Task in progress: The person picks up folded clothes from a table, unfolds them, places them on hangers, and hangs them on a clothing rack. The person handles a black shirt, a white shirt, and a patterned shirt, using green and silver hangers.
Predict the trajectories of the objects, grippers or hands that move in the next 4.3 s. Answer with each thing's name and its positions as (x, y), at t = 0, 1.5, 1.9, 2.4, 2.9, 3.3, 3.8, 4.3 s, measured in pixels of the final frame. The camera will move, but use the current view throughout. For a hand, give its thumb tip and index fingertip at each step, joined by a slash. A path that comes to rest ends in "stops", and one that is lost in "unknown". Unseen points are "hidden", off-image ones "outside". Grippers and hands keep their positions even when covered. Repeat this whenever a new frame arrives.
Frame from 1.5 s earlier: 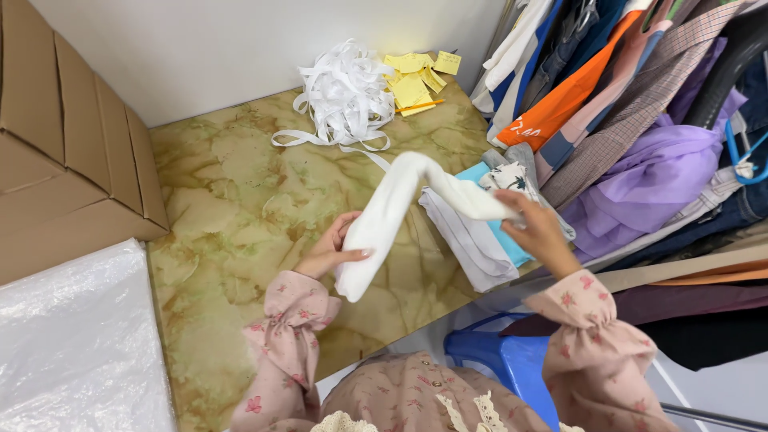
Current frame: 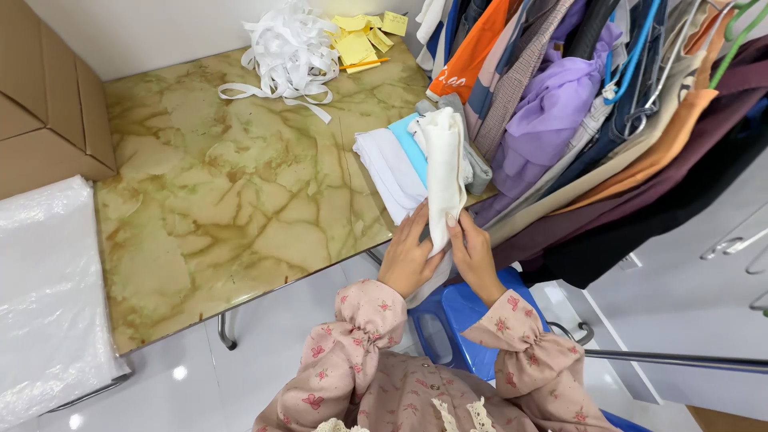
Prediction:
white T-shirt: (444, 180) (482, 234) (476, 248) (458, 237) (496, 234) (480, 226) (475, 265) (490, 257)
left hand: (448, 248)/(442, 233) (442, 246)/(429, 233) (417, 245)/(421, 228) (435, 231)/(432, 205) (465, 257)/(444, 228) (409, 234)/(415, 237) (447, 235)/(433, 230) (461, 259)/(449, 260)
right hand: (453, 223)/(449, 208) (508, 232)/(490, 220) (572, 228)/(520, 213) (487, 242)/(491, 230) (515, 224)/(510, 212) (563, 224)/(563, 215) (472, 238)/(494, 230) (487, 241)/(507, 222)

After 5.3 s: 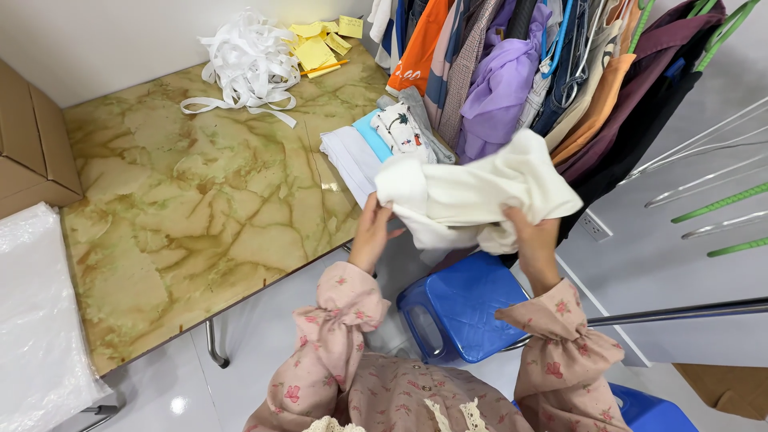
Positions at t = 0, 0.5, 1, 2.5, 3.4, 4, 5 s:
white T-shirt: (474, 194) (470, 208) (473, 246) (444, 261) (452, 288) (471, 264) (437, 271)
left hand: (389, 204)/(391, 188) (410, 230)/(392, 215) (441, 251)/(407, 215) (374, 211)/(381, 208) (443, 253)/(436, 227) (428, 212)/(431, 207) (454, 204)/(458, 215)
right hand: (499, 208)/(533, 182) (481, 208)/(509, 181) (504, 211)/(518, 194) (502, 244)/(520, 235) (463, 226)/(458, 219) (501, 257)/(483, 223) (454, 264)/(447, 220)

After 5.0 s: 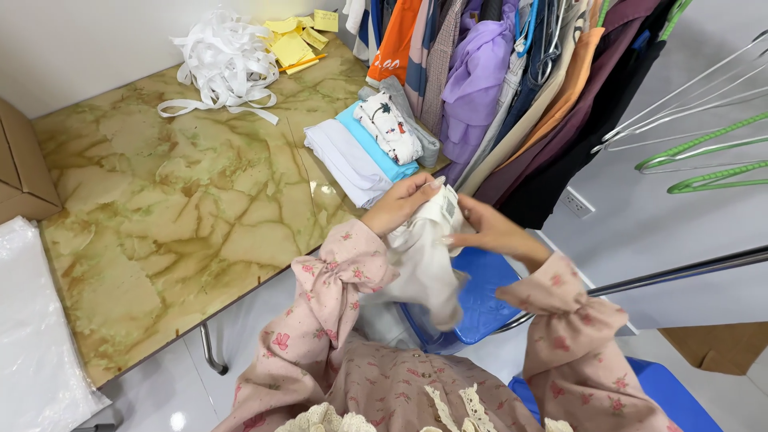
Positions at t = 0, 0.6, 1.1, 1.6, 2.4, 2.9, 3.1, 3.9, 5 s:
white T-shirt: (426, 252) (421, 253) (437, 238) (431, 224) (470, 220) (490, 225) (490, 220) (478, 223) (416, 234)
silver wire hanger: (678, 94) (678, 94) (678, 94) (678, 94) (678, 94) (678, 94) (695, 84) (695, 82) (511, 85)
left hand: (438, 185)/(442, 196) (375, 215)/(379, 187) (379, 192)/(379, 178) (376, 168)/(371, 165) (437, 153)/(427, 154) (459, 164)/(451, 166) (454, 162)/(447, 163) (443, 154)/(434, 158) (371, 175)/(366, 177)
right hand: (442, 243)/(432, 202) (461, 223)/(459, 213) (497, 201)/(496, 182) (516, 166)/(512, 166) (597, 150)/(611, 128) (617, 163)/(657, 150) (618, 137)/(647, 129) (637, 138)/(631, 136) (509, 166)/(516, 186)

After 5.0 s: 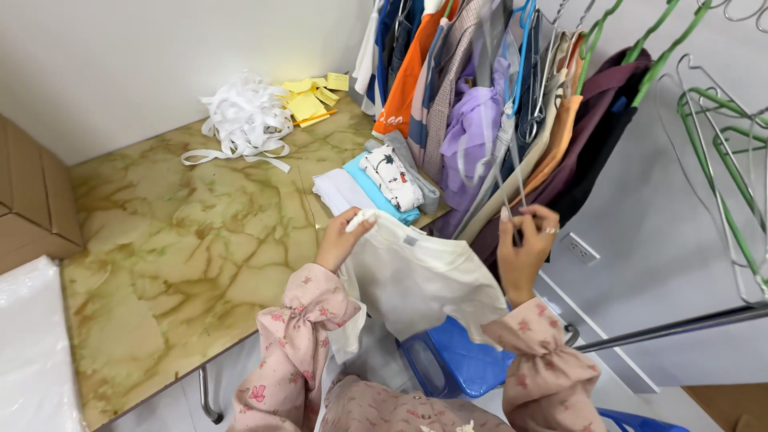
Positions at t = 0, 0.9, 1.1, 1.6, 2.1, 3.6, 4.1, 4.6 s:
white T-shirt: (418, 276) (391, 303) (391, 305) (403, 289) (398, 294) (392, 298) (391, 297) (406, 296)
silver wire hanger: (504, 138) (491, 179) (487, 182) (486, 216) (522, 201) (526, 204) (474, 221) (500, 225)
left hand: (375, 218)/(370, 219) (405, 249)/(397, 251) (407, 248)/(398, 254) (428, 249)/(424, 253) (422, 242)/(415, 246) (425, 246)/(418, 250) (418, 234)/(415, 240) (443, 251)/(437, 257)
right hand: (506, 212)/(514, 231) (520, 198)/(516, 226) (509, 200)/(518, 230) (485, 215)/(501, 244) (516, 202)/(535, 233) (516, 210)/(533, 236) (469, 232)/(490, 251) (485, 220)/(504, 240)

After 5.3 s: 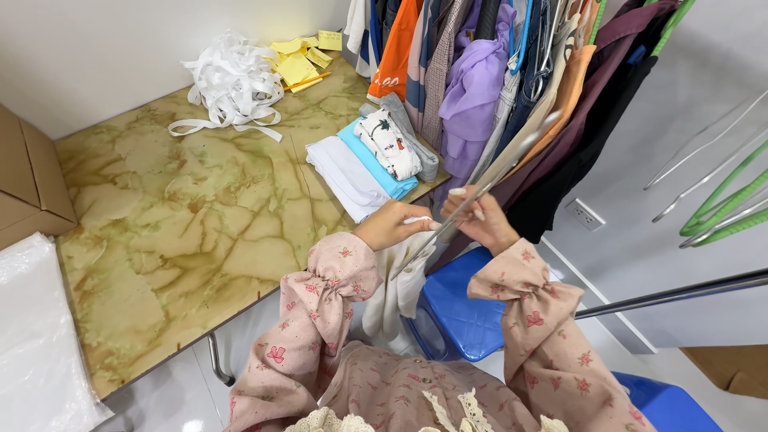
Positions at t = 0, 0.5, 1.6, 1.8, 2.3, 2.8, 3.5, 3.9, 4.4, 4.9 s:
white T-shirt: (396, 282) (397, 265) (407, 256) (414, 257) (430, 263) (416, 267) (374, 245) (397, 241) (525, 285) (576, 326)
silver wire hanger: (478, 194) (515, 180) (470, 207) (468, 210) (442, 217) (440, 207) (345, 185) (410, 196) (527, 245) (626, 267)
left hand: (438, 225)/(432, 231) (423, 227)/(416, 232) (382, 218)/(384, 218) (382, 235)/(370, 220) (367, 212)/(373, 211) (376, 209)/(371, 206) (289, 205)/(282, 206) (350, 201)/(342, 201) (510, 206)/(523, 204) (552, 196)/(555, 168)
right hand: (454, 194)/(482, 213) (501, 176)/(525, 200) (500, 180)/(494, 188) (499, 184)/(496, 184) (463, 198)/(456, 207) (447, 208)/(442, 195) (507, 216)/(507, 204) (480, 219)/(484, 225) (616, 280)/(632, 294) (718, 323)/(734, 348)

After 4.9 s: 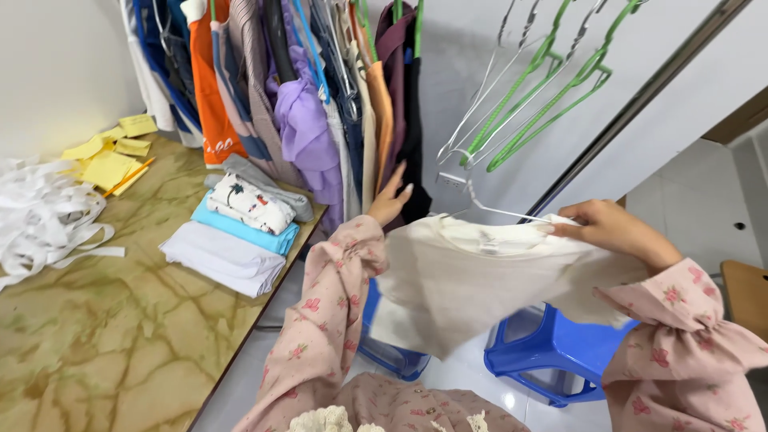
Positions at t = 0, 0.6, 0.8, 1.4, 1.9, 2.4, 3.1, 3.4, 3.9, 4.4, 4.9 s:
white T-shirt: (474, 282) (485, 280) (478, 281) (486, 286) (477, 273) (470, 269) (485, 263) (484, 252) (447, 213) (456, 95) (440, 91)
silver wire hanger: (482, 218) (450, 227) (451, 226) (454, 216) (452, 207) (457, 188) (489, 177) (468, 169) (456, 118) (468, 25) (448, 29)
left hand: (412, 186)/(403, 162) (398, 143)/(392, 152) (421, 147)/(422, 156) (426, 133)/(436, 140) (416, 125)/(436, 140) (412, 137)/(409, 134) (391, 178)/(371, 158) (415, 166)/(396, 163) (432, 136)/(436, 145) (426, 122)/(412, 114) (421, 124)/(403, 116)
right hand: (550, 229)/(567, 240) (514, 244)/(509, 248) (505, 239)/(504, 246) (510, 237)/(512, 244) (509, 234)/(508, 239) (501, 225)/(503, 220) (536, 217)/(537, 206) (515, 204)/(516, 200) (458, 182)/(459, 173) (459, 122)/(462, 114) (444, 117)/(447, 107)

